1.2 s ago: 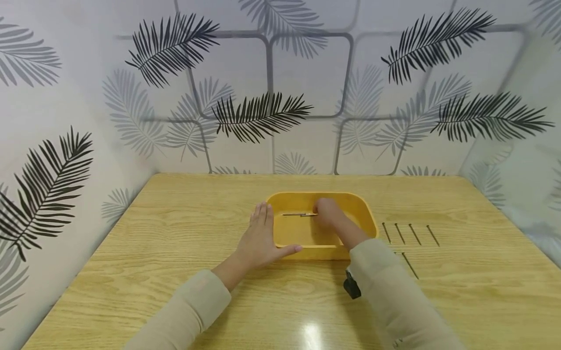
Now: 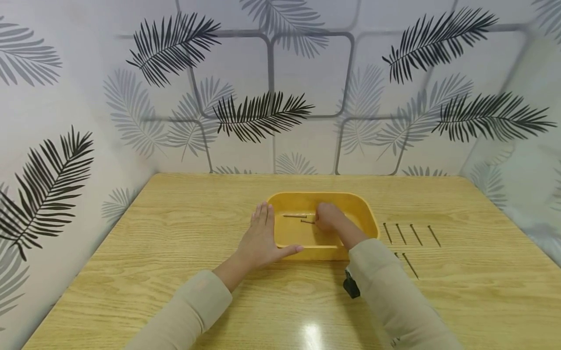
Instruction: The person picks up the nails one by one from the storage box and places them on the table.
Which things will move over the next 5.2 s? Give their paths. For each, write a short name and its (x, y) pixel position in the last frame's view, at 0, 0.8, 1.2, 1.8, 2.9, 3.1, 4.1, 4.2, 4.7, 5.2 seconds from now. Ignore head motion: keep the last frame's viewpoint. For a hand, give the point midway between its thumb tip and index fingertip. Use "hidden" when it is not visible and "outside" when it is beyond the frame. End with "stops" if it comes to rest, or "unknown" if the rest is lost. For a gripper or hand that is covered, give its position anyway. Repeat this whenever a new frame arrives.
long dark metal nail: (310, 223) (311, 214) (312, 212) (317, 208) (328, 201) (329, 198) (347, 190) (349, 190) (358, 192) (370, 195)
right hand: (320, 218) (320, 214) (316, 211) (322, 210) (330, 207) (331, 206) (345, 198) (347, 198) (356, 198) (367, 199)

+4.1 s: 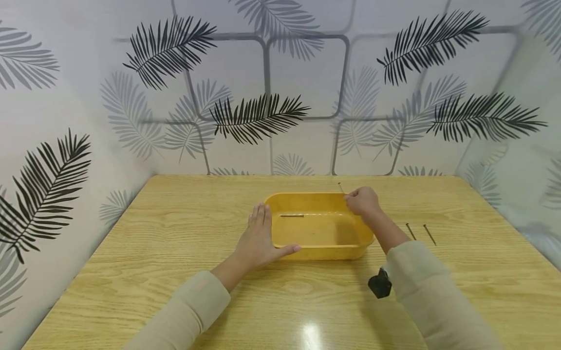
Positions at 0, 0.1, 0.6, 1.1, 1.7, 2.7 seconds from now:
long dark metal nail: (343, 191) (345, 190) (354, 192) (366, 195) (379, 201) (393, 212)
right hand: (341, 199) (344, 198) (352, 198) (363, 199) (374, 205) (388, 218)

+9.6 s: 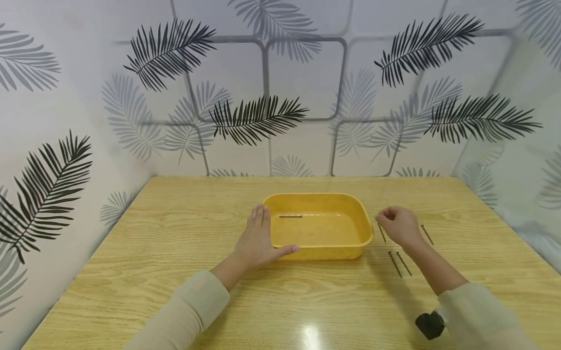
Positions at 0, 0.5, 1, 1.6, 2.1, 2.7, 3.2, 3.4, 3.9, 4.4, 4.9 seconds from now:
right hand: (371, 214) (358, 209) (347, 208) (332, 209) (314, 210) (296, 211) (290, 211) (289, 215) stops

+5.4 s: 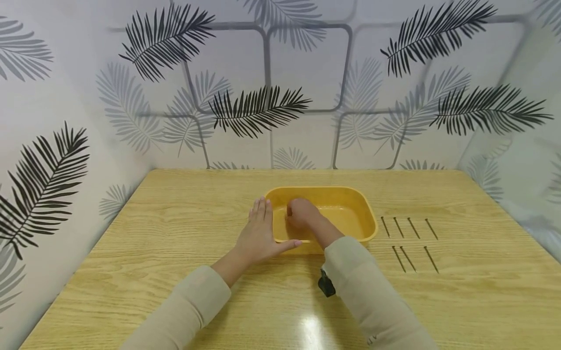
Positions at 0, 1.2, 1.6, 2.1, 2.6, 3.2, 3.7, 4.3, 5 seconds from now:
long dark metal nail: (290, 216) (296, 221) (297, 219) (299, 217) (301, 213) (300, 205) (305, 199) (313, 198) (322, 197)
right hand: (291, 214) (301, 216) (305, 215) (306, 216) (306, 213) (307, 210) (307, 205) (314, 202) (321, 200)

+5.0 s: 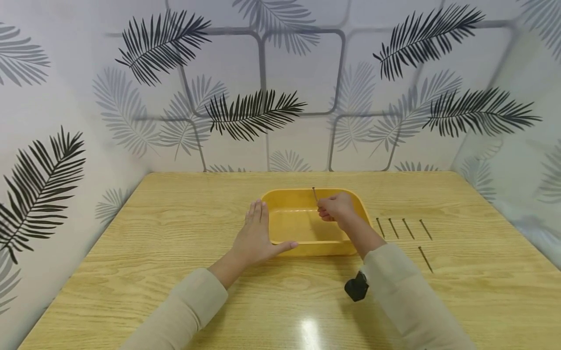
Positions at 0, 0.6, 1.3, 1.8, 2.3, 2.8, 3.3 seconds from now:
long dark metal nail: (316, 197) (326, 194) (343, 191) (355, 192) (368, 195) (378, 199) (389, 206)
right hand: (317, 202) (326, 197) (341, 196) (352, 197) (364, 199) (373, 203) (382, 209)

